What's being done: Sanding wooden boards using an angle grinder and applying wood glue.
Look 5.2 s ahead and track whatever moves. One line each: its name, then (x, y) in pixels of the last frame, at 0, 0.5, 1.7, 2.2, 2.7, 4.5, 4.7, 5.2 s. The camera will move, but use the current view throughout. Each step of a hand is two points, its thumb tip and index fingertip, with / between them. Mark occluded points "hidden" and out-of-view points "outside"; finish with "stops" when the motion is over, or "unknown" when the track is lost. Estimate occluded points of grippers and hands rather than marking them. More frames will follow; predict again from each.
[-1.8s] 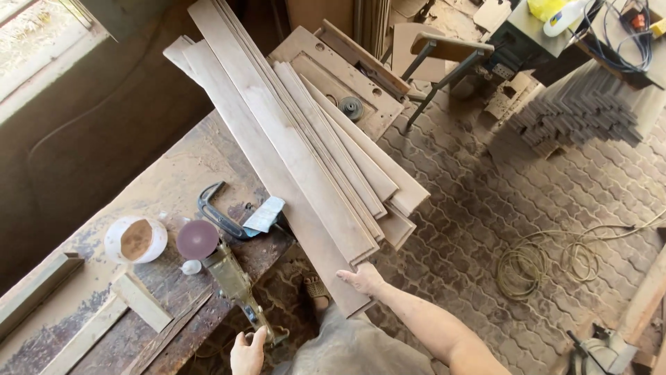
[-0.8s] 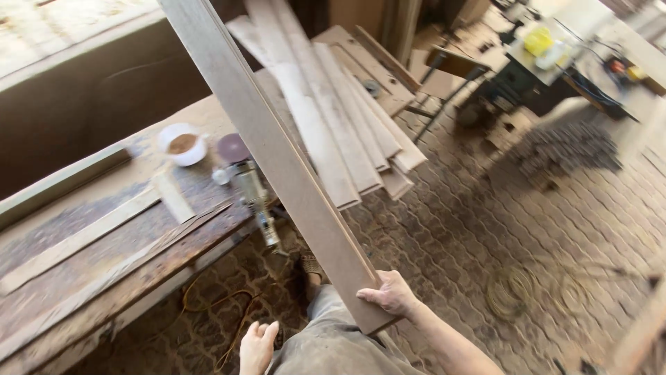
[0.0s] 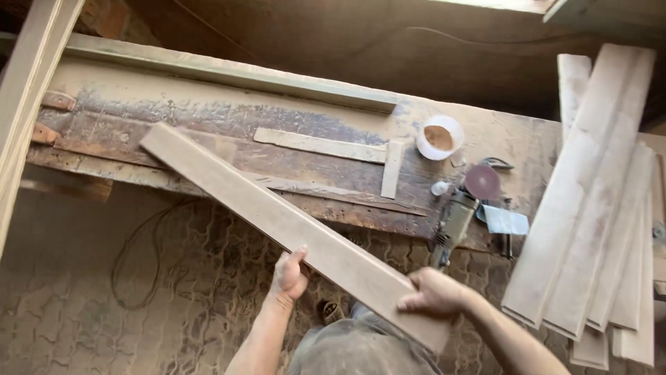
long pale wooden board: (286, 226) (232, 129) (258, 128) (273, 130) hidden (272, 155) stops
angle grinder with sanding disc: (458, 214) (458, 214) (458, 214) (458, 214) (458, 214) (318, 227) (301, 172) (253, 140)
left hand: (303, 246)/(309, 240) (280, 167)/(285, 170) unknown
right hand: (398, 307)/(409, 296) (339, 179)/(349, 164) (335, 168)/(339, 147) (351, 177)/(358, 160) (448, 241)/(468, 238) (303, 231)/(326, 227) (283, 179)/(304, 167) (230, 133)/(245, 131)

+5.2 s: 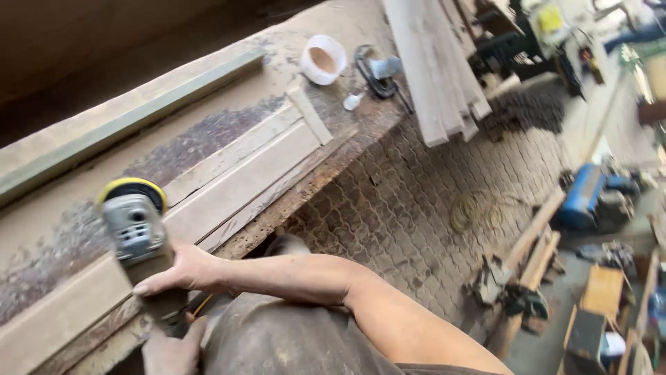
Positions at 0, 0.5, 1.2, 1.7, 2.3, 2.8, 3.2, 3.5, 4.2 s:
angle grinder with sanding disc: (148, 260) (219, 274) (203, 289) (279, 226) (300, 198) (288, 205) (224, 261) (131, 360) (281, 209)
left hand: (206, 319)/(193, 320) (261, 300)/(279, 305) (252, 300)/(274, 300) (315, 245)/(315, 254) (330, 223)/(330, 235) (317, 239)/(314, 243) (257, 289)/(270, 297) outside/(213, 368) (306, 242)/(307, 252)
right hand: (145, 293)/(140, 267) (242, 271)/(228, 259) (231, 285)/(230, 266) (307, 219)/(296, 210) (331, 190)/(319, 189) (309, 201)/(302, 199) (234, 269)/(225, 256) (141, 370)/(151, 337) (303, 208)/(295, 200)

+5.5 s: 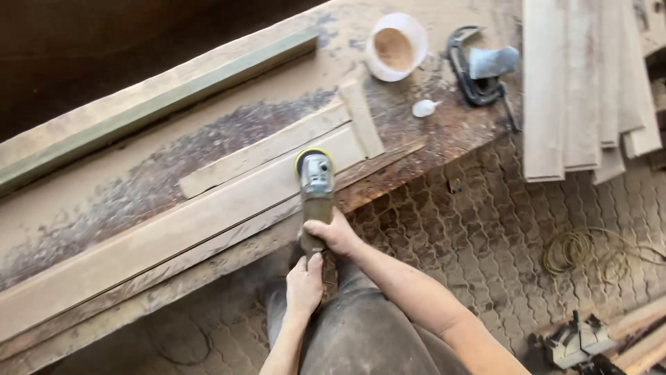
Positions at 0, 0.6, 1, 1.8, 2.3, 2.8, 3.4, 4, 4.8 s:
angle grinder with sanding disc: (316, 203) (222, 266) (353, 193) (92, 284) (15, 345) (192, 265) (265, 230) outside (277, 233)
left hand: (316, 256)/(316, 264) (238, 308)/(263, 312) (340, 245)/(337, 250) (110, 336)/(140, 338) outside (199, 311)/(215, 323) (256, 277)/(261, 280) outside (271, 289)/(277, 287)
right hand: (308, 227)/(305, 219) (219, 293)/(241, 262) (341, 213)/(336, 210) (53, 324)/(82, 300) outside/(20, 341) (165, 299)/(177, 271) (250, 245)/(248, 243) outside (262, 255)/(266, 243)

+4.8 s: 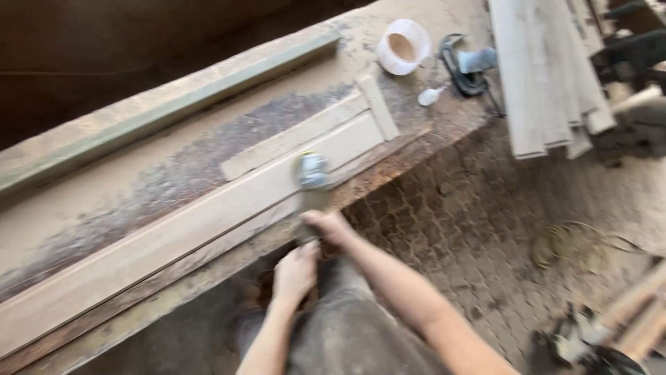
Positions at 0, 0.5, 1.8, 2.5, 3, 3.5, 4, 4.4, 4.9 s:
angle grinder with sanding disc: (312, 200) (223, 245) (145, 315) (170, 270) outside (219, 288) (388, 177) (277, 217) outside
left hand: (312, 250)/(312, 252) (233, 296)/(240, 303) (181, 364)/(205, 367) (189, 325)/(202, 330) unknown
right hand: (305, 215)/(303, 211) (211, 270)/(212, 268) (101, 349)/(121, 312) (149, 301)/(158, 285) outside (220, 318)/(230, 287) (382, 194)/(376, 190) (273, 238)/(265, 238) outside

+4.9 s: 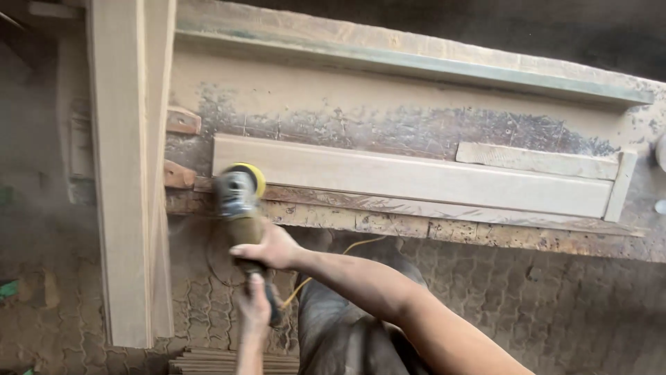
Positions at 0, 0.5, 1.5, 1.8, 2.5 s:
angle grinder with sanding disc: (246, 229) (296, 246) (447, 234) (262, 230) (436, 243)
left hand: (256, 274)/(269, 286) (298, 294)/(311, 305) (434, 280)/(414, 282) (270, 277)/(281, 294) (419, 291)/(406, 292)
right hand: (234, 254)/(239, 232) (296, 271)/(304, 240) (439, 252)/(426, 243) (253, 261)/(261, 236) (443, 265)/(421, 255)

